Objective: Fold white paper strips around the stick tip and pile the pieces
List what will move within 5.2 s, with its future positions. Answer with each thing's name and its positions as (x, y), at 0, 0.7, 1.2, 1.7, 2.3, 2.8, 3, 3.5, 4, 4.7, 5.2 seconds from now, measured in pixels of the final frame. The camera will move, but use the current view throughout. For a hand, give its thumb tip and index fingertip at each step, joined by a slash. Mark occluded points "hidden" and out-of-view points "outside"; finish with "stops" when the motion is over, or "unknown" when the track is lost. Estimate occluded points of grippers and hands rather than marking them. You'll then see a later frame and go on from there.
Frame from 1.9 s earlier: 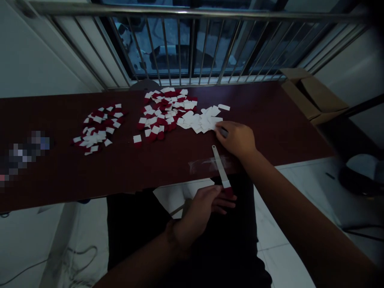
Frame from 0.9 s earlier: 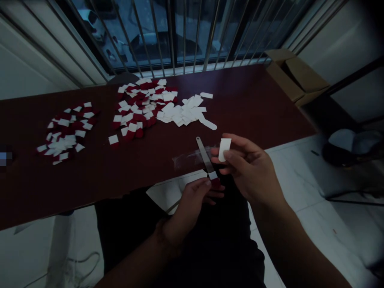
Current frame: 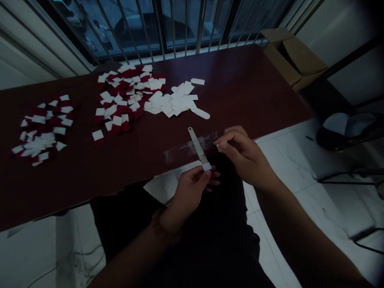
white rounded paper strip: (222, 156) (204, 160) (204, 159) (206, 161) hidden hidden hidden hidden hidden hidden hidden
left hand: (212, 169)/(216, 167) (212, 170)/(217, 168) (209, 164)/(216, 170) (207, 159)/(214, 168) (210, 163)/(215, 167) (210, 166)/(214, 168) (210, 167)/(210, 171) (211, 175)/(213, 180) (207, 172)/(212, 176) (210, 171)/(214, 174) (212, 169)/(213, 174)
right hand: (221, 144)/(215, 146) (205, 153)/(200, 151) (206, 154)/(201, 153) (206, 157)/(203, 159) (217, 159)/(201, 154) (226, 160)/(217, 155) (221, 171)/(216, 171) (213, 173)/(212, 189) (211, 175)/(214, 183) (208, 173)/(211, 189) (211, 173)/(210, 188)

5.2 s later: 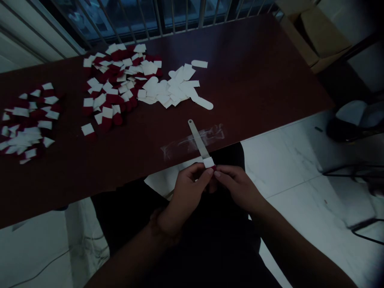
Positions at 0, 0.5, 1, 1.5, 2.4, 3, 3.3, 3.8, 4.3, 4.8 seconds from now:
right hand: (212, 171)/(211, 187) (214, 167)/(216, 182) (215, 164)/(215, 167) (210, 159)/(211, 162) (212, 169)/(212, 186) (211, 173)/(211, 189) (212, 169)/(211, 184) (212, 168)/(212, 178) (218, 168)/(210, 185) (216, 167)/(209, 184)

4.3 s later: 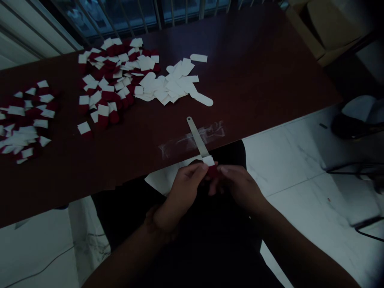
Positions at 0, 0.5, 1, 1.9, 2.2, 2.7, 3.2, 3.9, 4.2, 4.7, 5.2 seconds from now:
red fabric sleeve with white cuff: (210, 166) (211, 165) (211, 166) (211, 166) (211, 166) (211, 165) (221, 215) (64, 24) (131, 134) stops
left hand: (209, 162)/(217, 166) (212, 167)/(219, 166) (213, 169)/(218, 169) (210, 168)/(211, 176) (212, 169)/(214, 173) (209, 166)/(211, 165) (221, 217)/(223, 224) (145, 204)/(159, 198) (68, 192)/(84, 187) (22, 150)/(34, 144) (147, 209)/(153, 205)
right hand: (218, 166)/(210, 184) (216, 165)/(208, 183) (217, 166)/(211, 186) (213, 170)/(209, 186) (213, 166)/(210, 185) (212, 165)/(213, 179) (220, 213)/(225, 231) (7, 16)/(69, 88) (127, 165)/(154, 177) (171, 222)/(184, 232) (180, 220)/(180, 213)

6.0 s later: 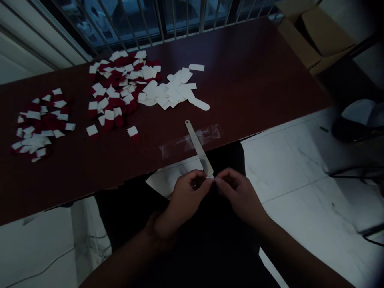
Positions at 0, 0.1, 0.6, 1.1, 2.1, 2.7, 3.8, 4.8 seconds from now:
red fabric sleeve with white cuff: (211, 181) (212, 180) (213, 180) (212, 174) (211, 176) (207, 168) (207, 168) (204, 169)
white rounded paper strip: (200, 104) (200, 104) (200, 104) (200, 104) (200, 104) (200, 104) (200, 104) (221, 159)
left hand: (213, 178)/(211, 182) (214, 180)/(213, 184) (212, 177)/(212, 183) (213, 171)/(212, 176) (205, 168)/(209, 174) (205, 163)/(206, 168) (200, 170)/(204, 166) (192, 177)/(198, 175)
right hand: (215, 179)/(216, 184) (215, 179)/(215, 180) (213, 175)/(215, 176) (212, 168)/(214, 172) (210, 170)/(211, 177) (206, 163)/(210, 171) (210, 158)/(208, 159) (220, 160)/(222, 162)

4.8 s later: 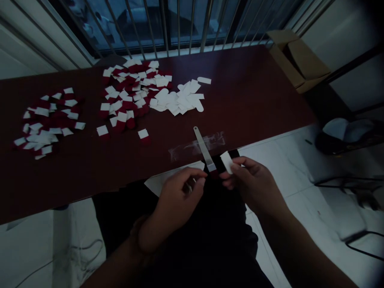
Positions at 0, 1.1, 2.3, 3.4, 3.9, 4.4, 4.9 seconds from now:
white rounded paper strip: (227, 162) (210, 160) (210, 161) hidden hidden hidden hidden
left hand: (202, 178)/(207, 176) (208, 156)/(204, 155) (205, 163)/(211, 157) (200, 164)/(211, 166) (205, 177)/(208, 168) (206, 167)/(208, 169) (205, 162)/(208, 174)
right hand: (229, 163)/(228, 165) (211, 167)/(206, 174) (210, 165)/(204, 174) (212, 164)/(206, 174) (213, 171)/(206, 179) stops

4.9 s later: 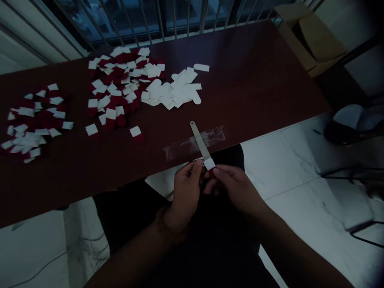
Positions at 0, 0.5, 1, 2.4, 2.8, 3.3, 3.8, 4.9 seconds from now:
left hand: (202, 161)/(206, 173) (201, 163)/(207, 174) (207, 162)/(209, 176) (213, 172)/(212, 177) stops
right hand: (210, 168)/(203, 178) (212, 168)/(203, 178) (213, 166)/(207, 177) (215, 169)/(218, 181) (215, 166)/(216, 173) (212, 168)/(217, 179) (214, 171)/(213, 175) (212, 173)/(212, 177)

